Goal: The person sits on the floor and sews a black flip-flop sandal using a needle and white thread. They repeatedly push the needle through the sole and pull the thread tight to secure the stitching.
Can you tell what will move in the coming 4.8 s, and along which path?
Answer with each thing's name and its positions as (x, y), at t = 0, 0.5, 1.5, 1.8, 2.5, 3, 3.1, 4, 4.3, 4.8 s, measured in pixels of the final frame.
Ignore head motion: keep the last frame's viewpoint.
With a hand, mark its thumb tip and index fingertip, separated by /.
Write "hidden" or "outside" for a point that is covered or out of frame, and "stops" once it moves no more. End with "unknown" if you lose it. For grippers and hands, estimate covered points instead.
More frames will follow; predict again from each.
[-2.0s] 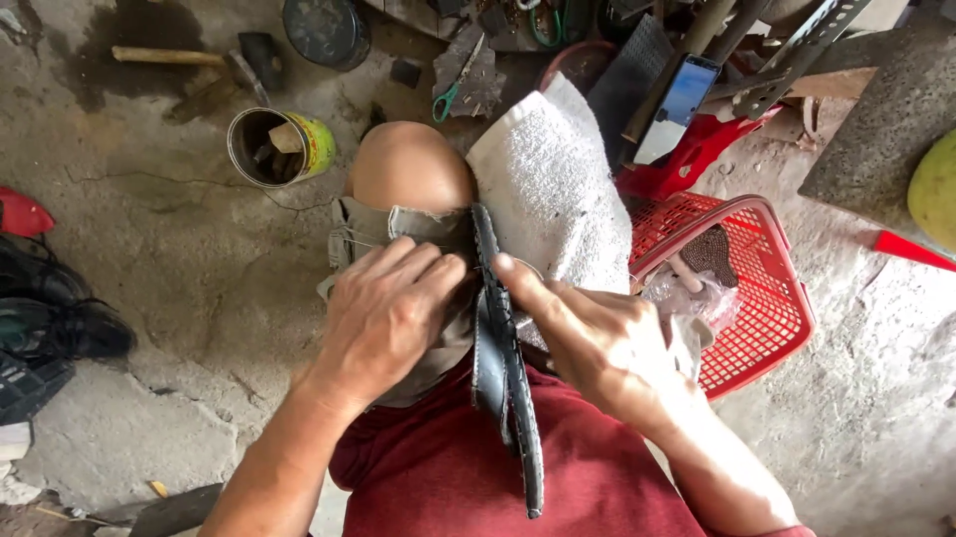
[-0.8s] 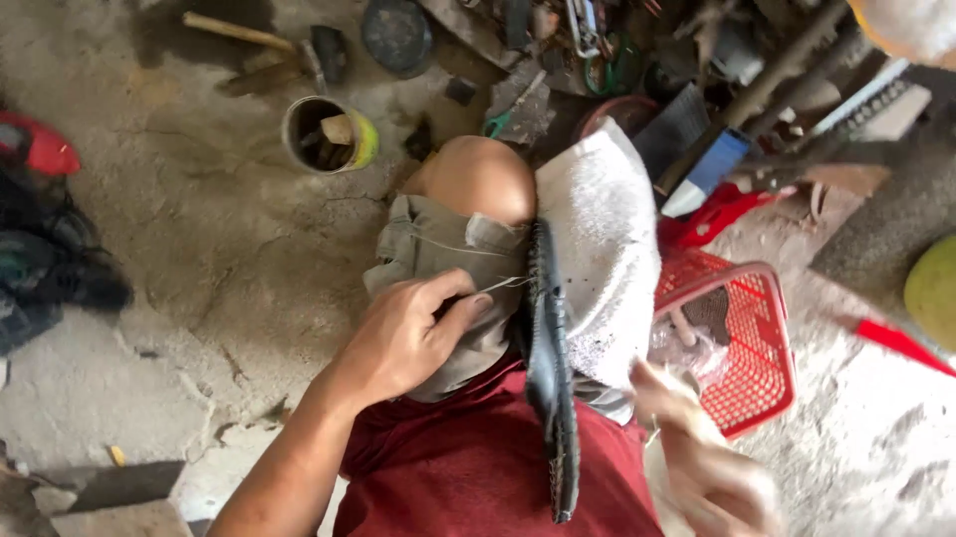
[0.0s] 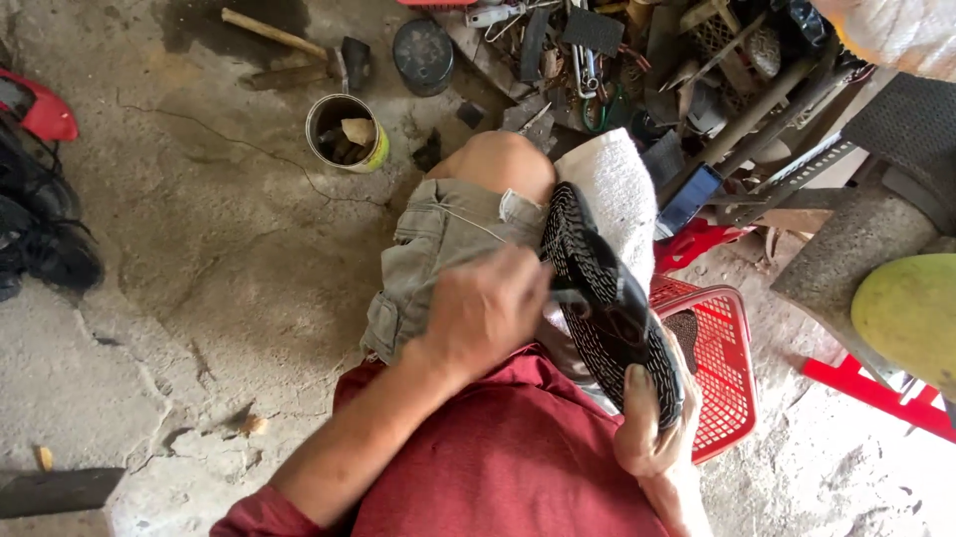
black flip-flop sandal: (605, 306) (624, 299) (602, 310) (576, 315) (568, 313) (559, 310) (559, 313) (625, 311) (814, 327) (804, 346)
wooden-handled sewing awl needle: (559, 294) (561, 274) (218, 344) (191, 281) (540, 250) (542, 253) (540, 251) (556, 279) (540, 283) (513, 289)
white thread: (485, 228) (525, 232) (414, 274) (412, 255) (599, 300) stops
white towel: (615, 201) (615, 201) (615, 201) (615, 201) (615, 201) (615, 201) (615, 201) (615, 201) (615, 201) (630, 278)
left hand: (546, 282)/(544, 291) (544, 252)/(533, 262) (178, 289)/(221, 341) (207, 227)/(231, 276) (528, 248)/(535, 241) (514, 247)/(532, 228) (529, 250)/(534, 223) (551, 252)/(556, 230) (590, 228)/(546, 175) (530, 304)/(531, 301)
right hand: (637, 378)/(647, 364) (669, 381)/(671, 359) (591, 407)/(610, 357) (862, 344)/(818, 375) (598, 284)/(603, 284) (546, 490)/(609, 322) (504, 459)/(593, 327) (657, 376)/(643, 327) (819, 440)/(773, 389) (823, 457)/(782, 397)

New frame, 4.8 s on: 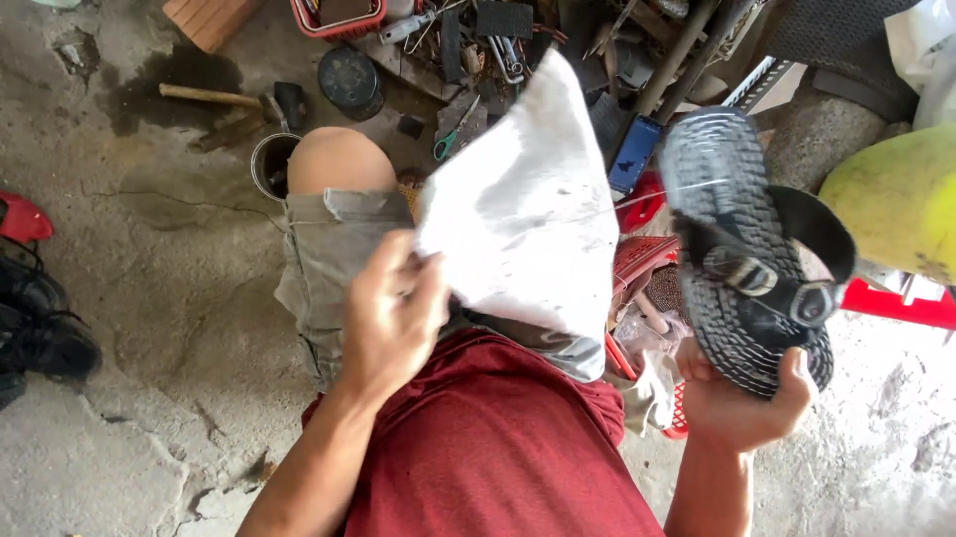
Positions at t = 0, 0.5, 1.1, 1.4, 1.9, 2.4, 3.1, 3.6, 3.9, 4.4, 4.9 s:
black flip-flop sandal: (747, 254) (615, 266) (621, 256) (624, 257) (629, 257) (627, 253) (577, 286) (481, 304) (470, 320) (481, 310) (483, 308)
wooden-handled sewing awl needle: (439, 261) (414, 273) (554, 243) (555, 234) (552, 231) (553, 229) hidden hidden hidden hidden hidden
white thread: (657, 194) (657, 194) (657, 194) (657, 194) (657, 194) (657, 194) (646, 206) (636, 216) (630, 223) (522, 262) (509, 238)
white towel: (526, 216) (512, 191) (536, 179) stops
left hand: (446, 267)/(450, 265) (405, 307)/(414, 269) (521, 285)/(554, 249) (518, 280)/(551, 241) (511, 278)/(545, 232) (513, 274)/(547, 227) (486, 261)/(507, 248) (439, 259)/(435, 257) (431, 256)/(448, 265) (427, 259)/(455, 254) (425, 262)/(460, 248)
right hand: (788, 358)/(741, 310) (715, 289)/(673, 277) (645, 284)/(660, 261) (647, 287)/(666, 257) (645, 293)/(653, 261) (645, 285)/(657, 257) (572, 346)/(592, 277) (501, 348)/(504, 283) (610, 277)/(623, 243) (538, 297)/(529, 294) (516, 262)/(504, 227)

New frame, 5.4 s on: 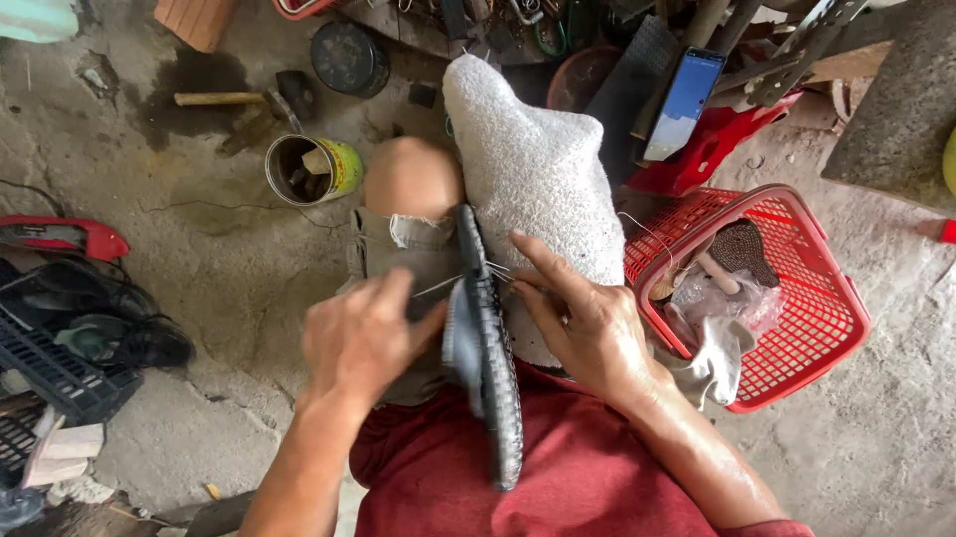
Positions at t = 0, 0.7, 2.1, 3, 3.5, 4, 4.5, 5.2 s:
black flip-flop sandal: (485, 346) (479, 340) (588, 277) (505, 282) (586, 240) (625, 234) (620, 248) (539, 303)
wooden-handled sewing awl needle: (430, 289) (399, 318) (480, 288) (120, 379) (411, 296) (506, 255) (511, 242) hidden
white thread: (497, 270) (509, 367) (495, 250) (347, 284) (419, 246) stops
left hand: (419, 311)/(406, 304) (436, 321)/(418, 303) (483, 298)/(476, 299) (157, 354)/(193, 373) (397, 351)/(398, 309) (476, 309)/(492, 260) (483, 303)/(495, 246) (456, 297)/(483, 259)
right hand: (525, 294)/(517, 228) outside/(578, 522) (647, 363)/(655, 406) (680, 291)/(691, 284) (572, 329)/(553, 320) (645, 303)/(603, 303) (636, 305)/(595, 309) (545, 356)/(556, 306)

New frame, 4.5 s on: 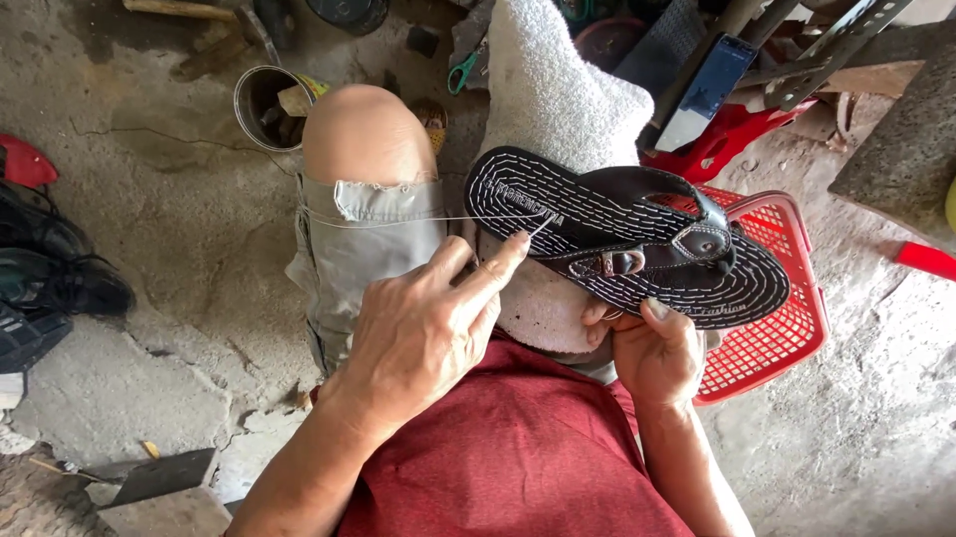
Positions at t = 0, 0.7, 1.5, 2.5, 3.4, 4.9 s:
black flip-flop sandal: (627, 242) (544, 295) (469, 322) (472, 317) (491, 321) (573, 335)
wooden-handled sewing awl needle: (536, 228) hidden hidden hidden (416, 276) (488, 290)
white thread: (426, 219) (426, 219) (426, 219) (506, 256) (526, 278) (492, 247)
left hand: (496, 291)/(520, 231) (464, 281)/(499, 242) (417, 260)/(403, 273) (427, 258)/(427, 272) (467, 325)/(387, 289) (470, 270)/(455, 286)
right hand: (649, 308)/(603, 306) (558, 356)/(581, 305) (492, 394)/(526, 300) (551, 314)/(539, 304) (585, 383)/(566, 377) (624, 363)/(606, 330)

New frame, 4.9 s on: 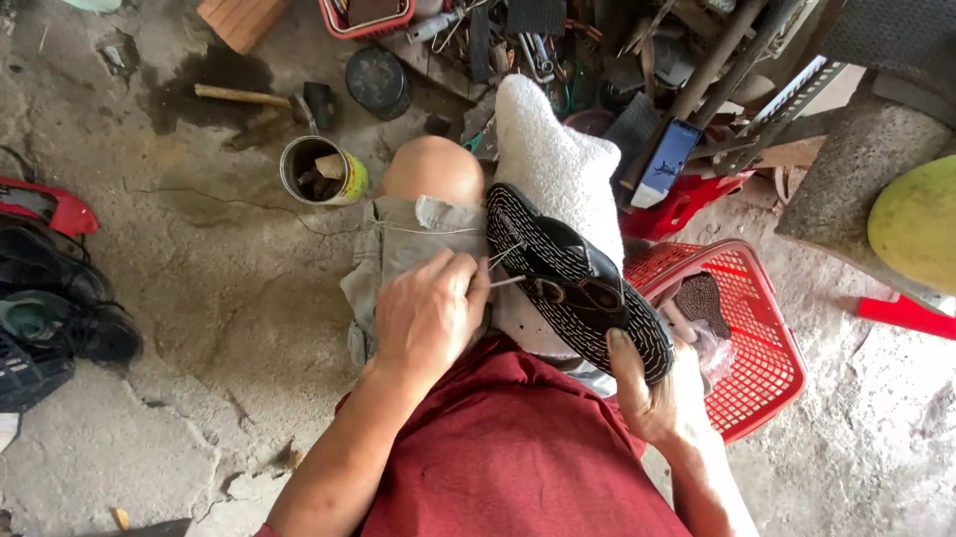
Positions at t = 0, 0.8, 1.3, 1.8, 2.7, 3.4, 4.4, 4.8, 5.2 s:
black flip-flop sandal: (577, 283) (561, 273) (539, 278) (476, 292) (476, 292) (576, 260) (604, 246) (605, 247) (551, 284)
wooden-handled sewing awl needle: (500, 282) (521, 251) (261, 360) (162, 306) hidden (518, 275) (536, 241) (533, 241) hidden
white thread: (500, 257) (417, 234) (441, 274) (363, 265) (417, 245) stops
left hand: (485, 264)/(473, 280) (488, 237)/(500, 211) (381, 338)/(376, 375) (200, 258)/(235, 299) (486, 270)/(479, 266) (499, 273)/(502, 244) (502, 289)/(527, 239) (498, 288)/(524, 244) (474, 275)/(490, 267)
right hand: (619, 331)/(601, 314) (619, 316)/(616, 327) (550, 364)/(564, 338) (729, 257)/(724, 289) (558, 419)/(589, 324) (632, 308)/(614, 279) (683, 272)/(668, 246) (654, 290)/(649, 259) (558, 318)/(549, 276)

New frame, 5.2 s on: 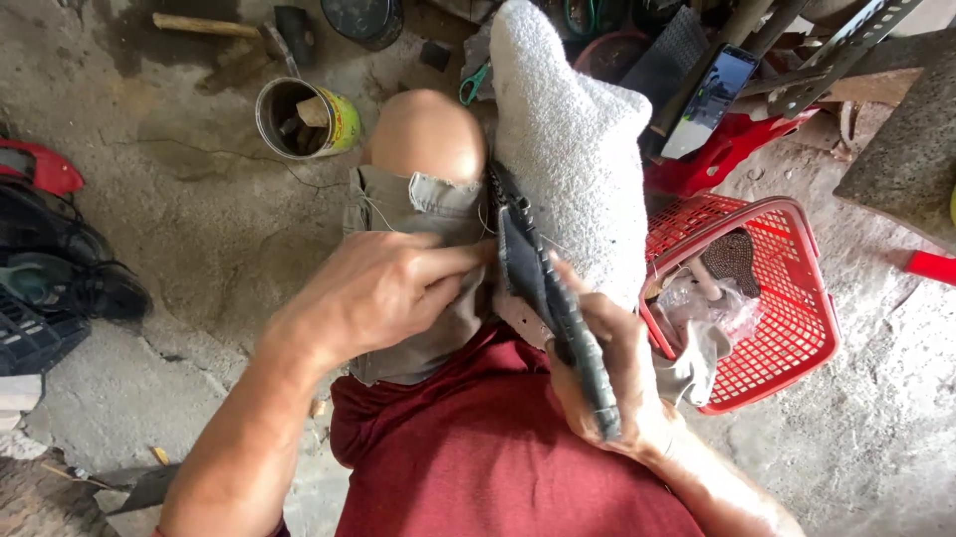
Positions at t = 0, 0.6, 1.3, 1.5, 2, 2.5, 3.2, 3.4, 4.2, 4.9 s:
black flip-flop sandal: (550, 295) (482, 321) (487, 317) (481, 319) (511, 312) (561, 305) (588, 281) (588, 279) (517, 296) (530, 281)
wooden-handled sewing awl needle: hidden hidden hidden (409, 263) (445, 279) (507, 275) (503, 296) (510, 281) (150, 469) hidden
white thread: (376, 212) (553, 249) (515, 253) (518, 258) (539, 311) (411, 236) (479, 263) (494, 253) (286, 358) (413, 263)
left hand: (462, 275)/(481, 264) (413, 274)/(424, 266) (420, 277)/(442, 263) (441, 284)/(378, 278) (481, 318)/(420, 311) (491, 288)/(491, 257) (485, 278)/(466, 299) (478, 253)/(478, 249) outside/(41, 508) (329, 323)/(321, 283)
right hand: (560, 320)/(552, 269) (605, 269)/(627, 245) (527, 280)/(515, 234) (539, 281)/(537, 216) (658, 420)/(649, 441) (590, 369)/(609, 292) (622, 347)/(613, 304) (623, 341)/(622, 302) (640, 379)/(633, 339) (508, 340)/(565, 275)

